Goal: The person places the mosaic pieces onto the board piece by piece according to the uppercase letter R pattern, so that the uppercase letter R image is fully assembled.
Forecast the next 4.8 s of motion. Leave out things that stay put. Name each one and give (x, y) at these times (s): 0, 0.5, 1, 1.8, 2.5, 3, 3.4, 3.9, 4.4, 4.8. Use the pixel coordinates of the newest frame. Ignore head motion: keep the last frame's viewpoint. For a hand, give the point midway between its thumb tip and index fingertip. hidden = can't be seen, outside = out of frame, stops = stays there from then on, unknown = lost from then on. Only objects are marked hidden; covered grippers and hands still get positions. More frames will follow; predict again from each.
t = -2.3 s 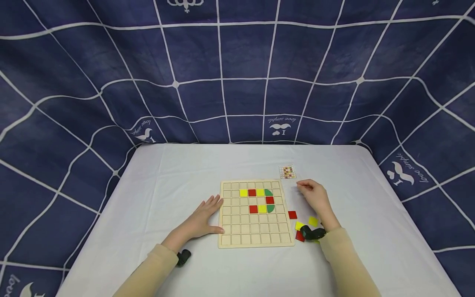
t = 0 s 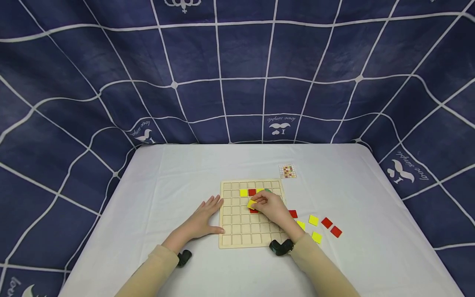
red square tile: (293, 214) (293, 214) (293, 214) (293, 214) (293, 212) (294, 214) (294, 205) (268, 193) (248, 195) (244, 201)
right hand: (249, 206) (241, 211) (241, 210) (286, 207) (290, 215) (292, 218) (291, 208) (266, 196) (246, 198) (241, 201)

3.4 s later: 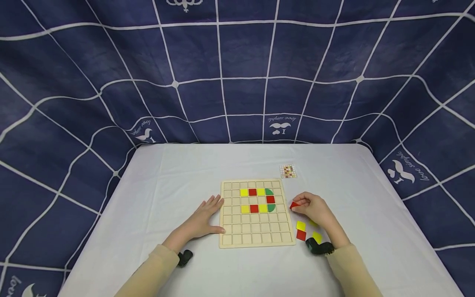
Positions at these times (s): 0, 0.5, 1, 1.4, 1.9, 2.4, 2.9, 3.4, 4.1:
red square tile: (295, 205) (268, 192) (248, 195) (245, 200) stops
right hand: (291, 208) (266, 196) (246, 198) (241, 200) (242, 202) (261, 198) (301, 201) (325, 219) (324, 225)

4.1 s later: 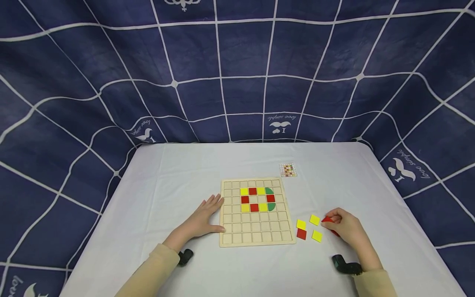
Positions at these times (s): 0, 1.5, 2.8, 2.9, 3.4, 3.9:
red square tile: (327, 219) (251, 214) (245, 216) stops
right hand: (324, 224) (248, 216) (248, 214) (254, 210) (297, 204) (308, 215)

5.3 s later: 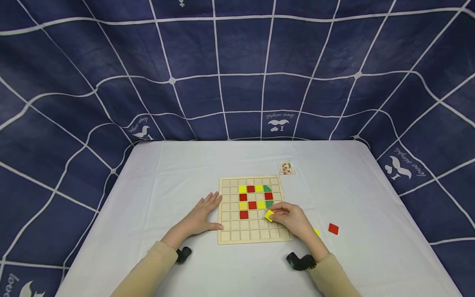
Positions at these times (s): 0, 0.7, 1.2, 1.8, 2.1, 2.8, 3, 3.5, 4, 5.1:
yellow square tile: (269, 215) (244, 224) stops
red square tile: (333, 229) (333, 229) (333, 229) (333, 229) (333, 229) (333, 227) (333, 227) (330, 225) (291, 219) (244, 235)
right hand: (268, 216) (240, 226) (241, 227) (260, 219) (286, 213) (332, 227) (332, 230) (328, 229) (291, 222) (241, 236)

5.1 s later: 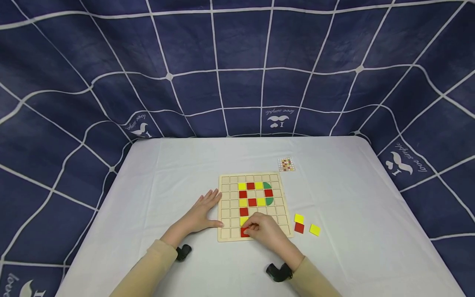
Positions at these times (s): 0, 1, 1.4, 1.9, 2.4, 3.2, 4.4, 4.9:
yellow square tile: (299, 219) (299, 219) (299, 219) (299, 216) (300, 218) (264, 209) (253, 212) (253, 212)
right hand: (240, 234) (270, 216) (295, 215) (296, 220) (296, 222) (261, 213) (255, 213) (292, 215)

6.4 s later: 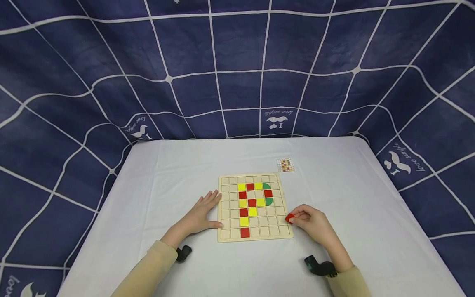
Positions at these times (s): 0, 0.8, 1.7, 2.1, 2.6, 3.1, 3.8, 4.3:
red square tile: (289, 219) (263, 221) stops
yellow square tile: (315, 234) (315, 234) (315, 234) (315, 234) (315, 234) (317, 237) (306, 224) (279, 222)
right hand: (290, 221) (260, 223) (265, 221) (292, 219) (308, 233) (314, 241) (306, 225) (277, 223)

